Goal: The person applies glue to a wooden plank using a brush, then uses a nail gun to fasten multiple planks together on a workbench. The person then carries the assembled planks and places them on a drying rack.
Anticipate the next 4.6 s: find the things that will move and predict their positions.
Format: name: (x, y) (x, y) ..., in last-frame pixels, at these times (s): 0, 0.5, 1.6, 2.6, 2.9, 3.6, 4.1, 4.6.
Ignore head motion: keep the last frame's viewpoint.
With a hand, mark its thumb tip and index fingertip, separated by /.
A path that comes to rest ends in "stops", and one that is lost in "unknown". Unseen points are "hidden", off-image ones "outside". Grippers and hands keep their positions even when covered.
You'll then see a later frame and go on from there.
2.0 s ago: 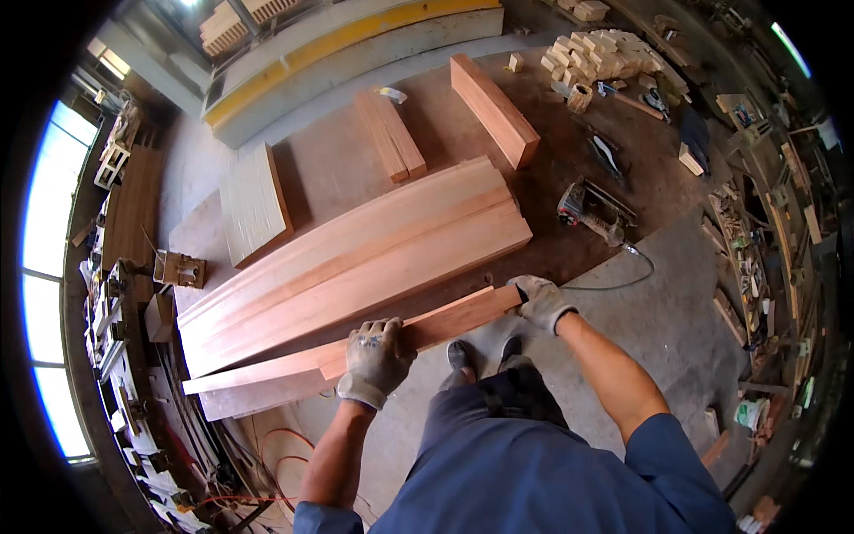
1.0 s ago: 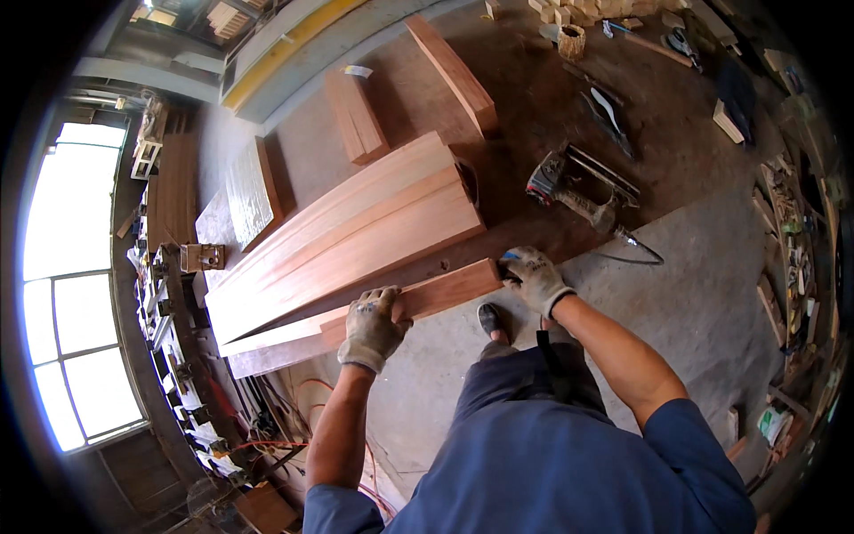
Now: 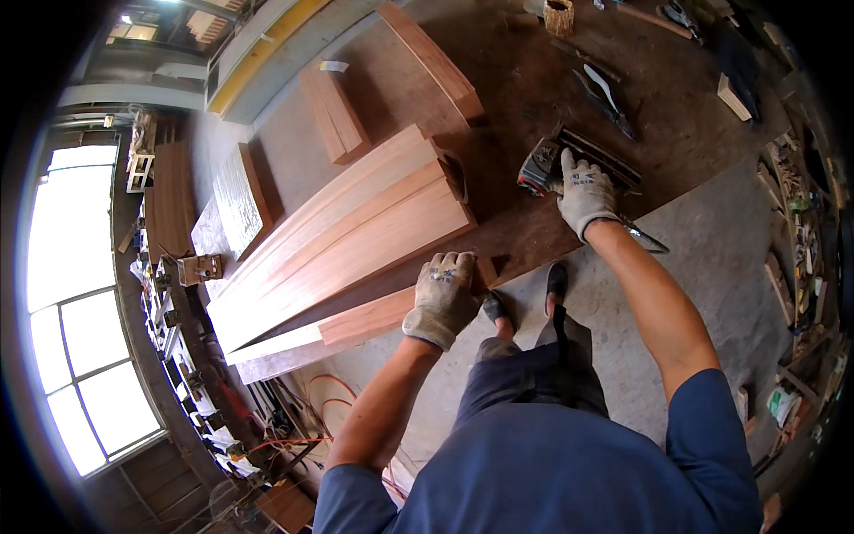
pneumatic nail gun: (567, 167) (566, 185) (544, 250) (538, 251) (544, 253) (546, 261) (530, 248) (370, 299)
short wooden plank: (403, 306) (403, 308) (401, 308) (399, 307) (399, 307) (401, 307) (394, 295) (417, 289)
left hand: (481, 290)/(474, 257) (480, 284)/(475, 259) (481, 287)/(473, 262) (484, 287)/(474, 263) (483, 287)/(473, 263) (486, 285)/(475, 262) (452, 284)/(438, 246) (399, 292)/(400, 276)
right hand: (566, 191)/(570, 156) (576, 209)/(578, 187) (559, 274)/(547, 261) (552, 276)/(545, 258) (564, 292)/(551, 264) (566, 298)/(550, 266) (553, 264)/(536, 223) (414, 301)/(408, 263)

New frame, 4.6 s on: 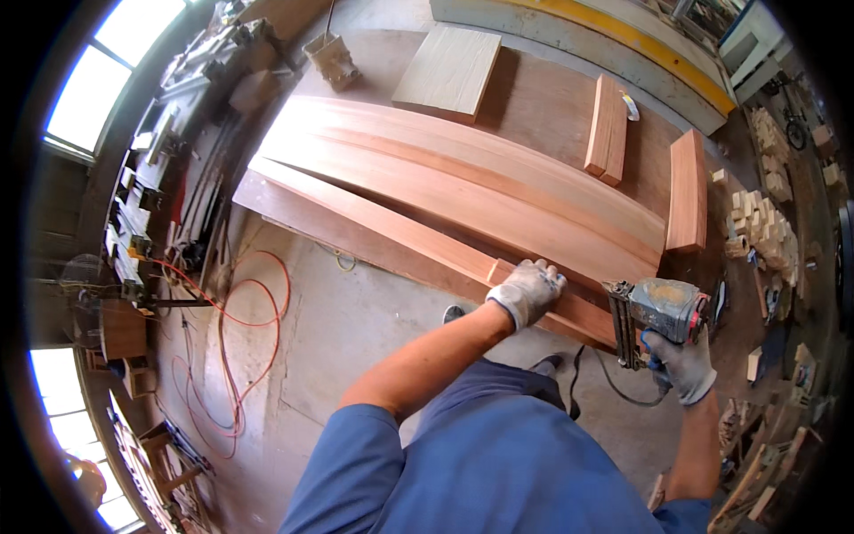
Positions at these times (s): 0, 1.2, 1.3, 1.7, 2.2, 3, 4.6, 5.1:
pneumatic nail gun: (657, 316) (500, 214) (492, 216) (487, 222) (482, 224) (474, 224) (690, 317) (679, 326)
long wooden plank: (407, 232) (390, 229) (391, 230) (383, 227) (385, 225) (387, 226) (413, 238) (429, 247)
short wooden plank: (560, 307) (589, 318) (591, 318) (591, 318) (593, 317) (595, 318) (562, 308) (551, 311)
left hand: (545, 295)/(552, 284) (571, 300)/(572, 297) (573, 300)/(575, 298) (577, 302)/(572, 298) (581, 296)/(579, 293) (579, 301)/(577, 298) (533, 290)/(538, 282) (505, 289)/(511, 282)
right hand: (647, 335)/(656, 309) (513, 242)/(525, 236) (509, 245)/(520, 239) (508, 242)/(521, 243) (507, 245)/(518, 240) (493, 242)/(513, 235) (679, 338)/(685, 331) (672, 343)/(685, 339)

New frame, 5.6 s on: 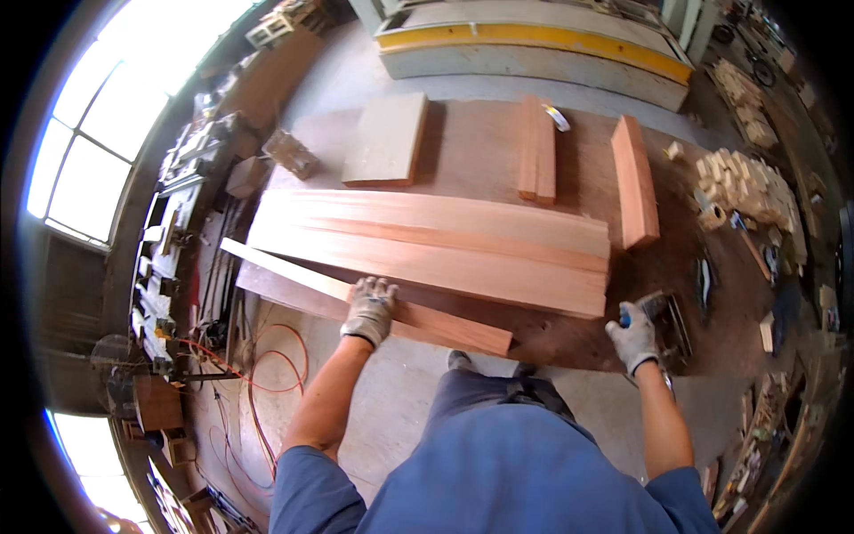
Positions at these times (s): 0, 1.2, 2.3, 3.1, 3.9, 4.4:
long wooden plank: (416, 272) (423, 303) (428, 293) (452, 285) (435, 288) (435, 289)
short wooden plank: (412, 135) (428, 133) (461, 133) (640, 256) (560, 313) (561, 320)
left hand: (384, 306)/(392, 290) (447, 180)/(433, 185) (450, 172)/(452, 174) (580, 374)/(587, 343) (543, 330)/(555, 302) (538, 333)/(548, 311)
right hand: (613, 324)/(623, 305) (581, 340)/(603, 337) (580, 337)/(602, 318) (615, 330)/(612, 315) (605, 343)/(609, 320) (602, 346)/(606, 327)

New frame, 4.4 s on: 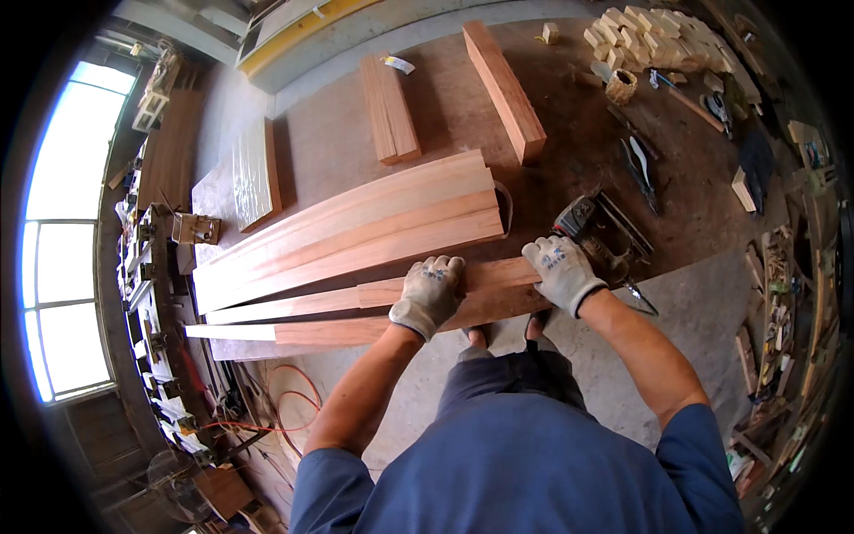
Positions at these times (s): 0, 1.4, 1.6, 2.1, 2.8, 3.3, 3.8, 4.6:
pneumatic nail gun: (600, 234) (622, 233) (619, 251) (604, 258) (595, 254) stops
left hand: (460, 294)/(459, 268) (529, 283)/(530, 250) (529, 282)/(531, 250) (534, 284)/(538, 246) stops
right hand: (538, 279)/(532, 258) (623, 268)/(621, 250) (621, 283)/(616, 271) (611, 283)/(605, 276) (604, 280)/(602, 271) (602, 280)/(600, 270) (604, 297)/(602, 286) (602, 286)/(599, 277)

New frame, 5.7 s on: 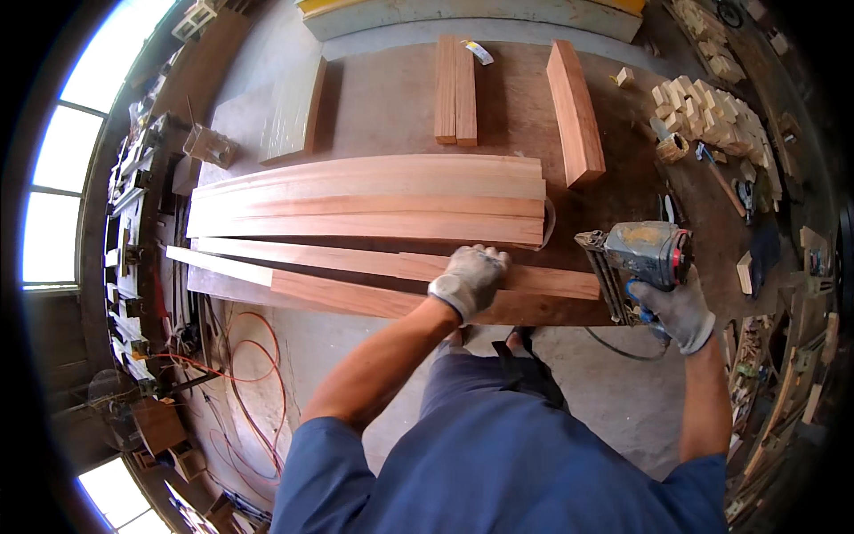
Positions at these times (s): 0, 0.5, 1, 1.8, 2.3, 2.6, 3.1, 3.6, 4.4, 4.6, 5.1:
pneumatic nail gun: (643, 260) (631, 235) (517, 210) (484, 225) (482, 231) (482, 232) (477, 234) (477, 237) (470, 242) (469, 245) (464, 252)
long wooden plank: (374, 262) (398, 261) (390, 259) (388, 255) stops
short wooden plank: (504, 276) (573, 280) (583, 282) (588, 281) (588, 281) (590, 282) (590, 282) (590, 283) (594, 281) stops
left hand: (491, 280)/(499, 266) (578, 279)/(585, 256) (576, 265)/(578, 261) (589, 254)/(594, 245) (590, 257)/(593, 244) (595, 258)/(593, 249) (594, 259)/(592, 252) (588, 263)/(591, 250) (598, 258)/(595, 252) stops
right hand: (634, 288)/(635, 258) (633, 268)/(635, 237) (549, 241)/(545, 226) (526, 243)/(536, 231) (525, 243)/(535, 234) (526, 244)/(535, 228) (521, 246)/(536, 227) (522, 246)/(536, 230) (516, 251)/(531, 232) (516, 257)/(535, 230) (514, 258)/(530, 234)

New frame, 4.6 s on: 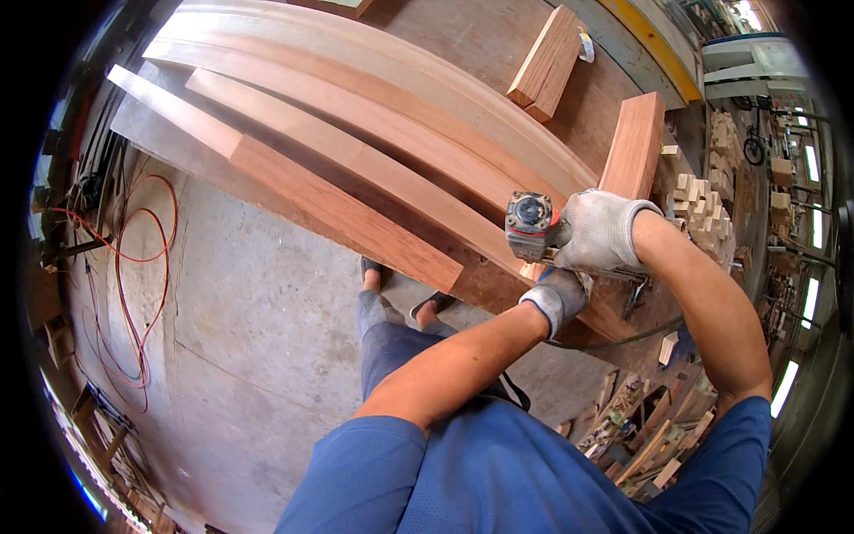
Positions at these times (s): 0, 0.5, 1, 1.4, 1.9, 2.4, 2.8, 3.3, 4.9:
pneumatic nail gun: (534, 227) (528, 233) (671, 258) (664, 326) (620, 291) (605, 284) (612, 305) stops
long wooden plank: (384, 171) (383, 168) (397, 175) (322, 134) (305, 124) (261, 116) (239, 123) stops
short wooden plank: (591, 308) (591, 308) (586, 304) (530, 258) (447, 198) (387, 180) (402, 213) stops
short wooden plank: outside outside outside outside outside outside outside outside (602, 70)
left hand: (589, 281)/(582, 273) (589, 281)/(578, 272) (567, 281)/(568, 273) (494, 228)/(495, 215) (491, 250)/(502, 219) (446, 245)/(452, 210) (417, 55)/(388, 39) (418, 28)/(384, 24) (492, 215)/(492, 170)
right hand: (566, 262)/(585, 243) (568, 264)/(582, 245) (642, 283)/(640, 246) (647, 326)/(651, 322) (601, 298)/(617, 292) (583, 289)/(604, 276) (539, 271)/(565, 252) (533, 267)/(563, 262) (523, 247)/(541, 237)

